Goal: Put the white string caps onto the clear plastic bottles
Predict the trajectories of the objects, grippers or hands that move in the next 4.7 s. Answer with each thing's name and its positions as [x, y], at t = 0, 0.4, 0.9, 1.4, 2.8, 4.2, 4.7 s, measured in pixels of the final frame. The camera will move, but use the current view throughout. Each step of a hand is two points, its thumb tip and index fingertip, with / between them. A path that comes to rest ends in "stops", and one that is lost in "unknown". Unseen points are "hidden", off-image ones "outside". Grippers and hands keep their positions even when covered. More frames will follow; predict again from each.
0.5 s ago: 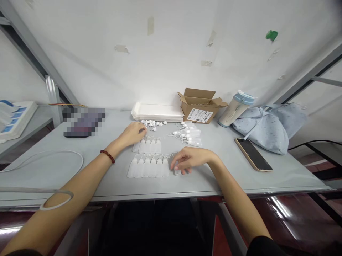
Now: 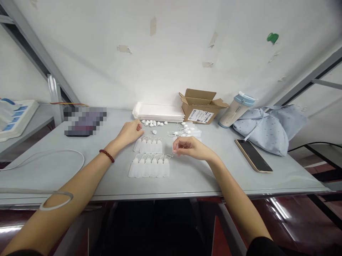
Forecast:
clear plastic bottle: [176, 148] [171, 145] [169, 148] [169, 143] [171, 143] [176, 141] [177, 144]
white string cap: [142, 126] [163, 136] [167, 137] [164, 134] [165, 135] [167, 139] [170, 144]
left hand: [144, 132]/[142, 130] [163, 133]/[162, 131] [169, 135]/[167, 135] [166, 133]/[165, 133] [167, 135]/[168, 133] [171, 136]/[167, 146] [173, 146]/[170, 145]
right hand: [175, 152]/[176, 152] [173, 149]/[173, 151] [173, 154]/[170, 156] [172, 149]/[175, 148] [174, 145]/[177, 142] [177, 136]/[181, 139] [175, 135]/[178, 140]

